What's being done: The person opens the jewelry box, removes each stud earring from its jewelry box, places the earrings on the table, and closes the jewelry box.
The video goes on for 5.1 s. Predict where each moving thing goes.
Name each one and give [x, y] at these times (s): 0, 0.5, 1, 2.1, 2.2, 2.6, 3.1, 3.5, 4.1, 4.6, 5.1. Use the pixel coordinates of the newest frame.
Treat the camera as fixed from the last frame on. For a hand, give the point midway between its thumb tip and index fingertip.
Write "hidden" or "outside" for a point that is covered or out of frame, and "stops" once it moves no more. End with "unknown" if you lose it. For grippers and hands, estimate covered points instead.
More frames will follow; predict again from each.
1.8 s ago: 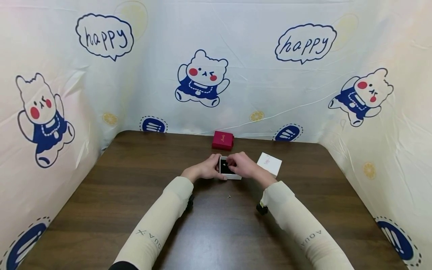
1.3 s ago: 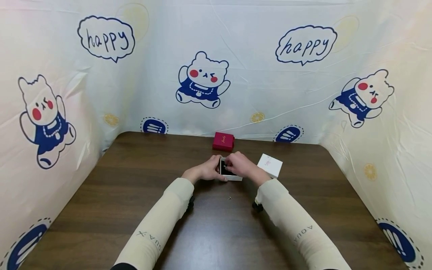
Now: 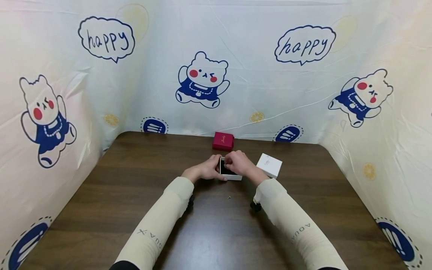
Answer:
right hand: [218, 165] [220, 166] [221, 169] [222, 172] [222, 172] [223, 172] [224, 176] [224, 179] [226, 185] [227, 191] [227, 194]

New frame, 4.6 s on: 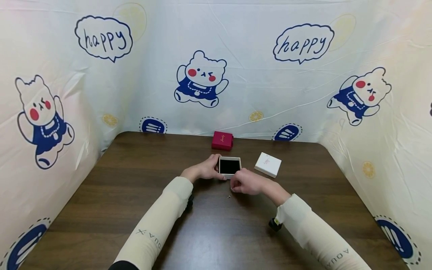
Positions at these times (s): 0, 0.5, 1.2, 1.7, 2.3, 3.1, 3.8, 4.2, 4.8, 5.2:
right hand: [226, 191] [226, 193] [228, 189] [229, 183] [233, 179] [244, 171] [252, 167] [253, 166] [255, 164] [257, 163]

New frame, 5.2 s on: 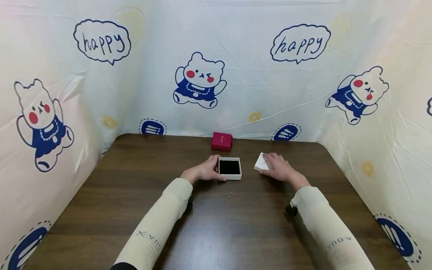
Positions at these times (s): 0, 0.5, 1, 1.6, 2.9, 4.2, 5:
white jewelry box lid: [266, 164] [265, 164] [263, 163] [259, 162] [248, 162] [243, 165] [238, 164]
right hand: [256, 163] [256, 164] [253, 163] [248, 162] [237, 163] [233, 166] [227, 164]

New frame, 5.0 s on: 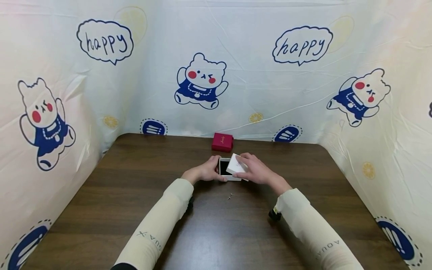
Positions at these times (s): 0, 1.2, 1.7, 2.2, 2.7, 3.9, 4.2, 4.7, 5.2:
white jewelry box base with black insert: [227, 170] [227, 170] [227, 170] [227, 170] [227, 170] [227, 170] [227, 170] [227, 170] [225, 179]
white jewelry box lid: [239, 165] [232, 163] [231, 164] [230, 165] stops
right hand: [228, 165] [221, 164] [220, 166] [219, 167] [219, 168] stops

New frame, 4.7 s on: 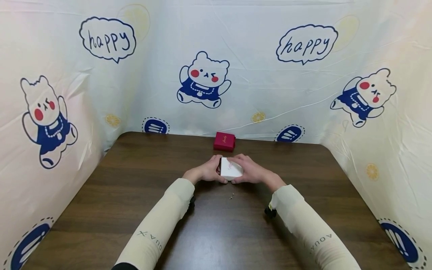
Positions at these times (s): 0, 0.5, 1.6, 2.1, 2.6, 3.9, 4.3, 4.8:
white jewelry box base with black insert: [229, 180] [230, 180] [235, 175] [243, 171] [256, 166] [283, 163] [284, 164] [288, 165]
white jewelry box lid: [232, 168] [232, 168] [238, 164] [246, 160] [260, 157] [286, 157] stops
left hand: [219, 168] [219, 169] [221, 167] [221, 163] [220, 149] [217, 142] stops
right hand: [223, 170] [224, 170] [230, 165] [239, 162] [254, 158] [280, 157] [277, 154] [253, 155]

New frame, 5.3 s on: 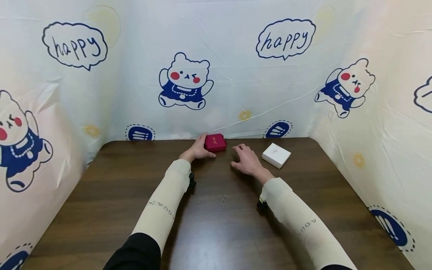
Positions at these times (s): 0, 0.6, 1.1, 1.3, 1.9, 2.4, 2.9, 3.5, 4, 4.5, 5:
red jewelry box: [215, 143] [217, 145] [218, 149] [217, 150] [216, 155] [217, 162] [217, 168] stops
left hand: [205, 144] [205, 147] [206, 151] [205, 153] [203, 156] [205, 164] [206, 169] stops
right hand: [226, 155] [224, 154] [219, 152] [215, 153] [211, 155] [212, 163] [212, 168] stops

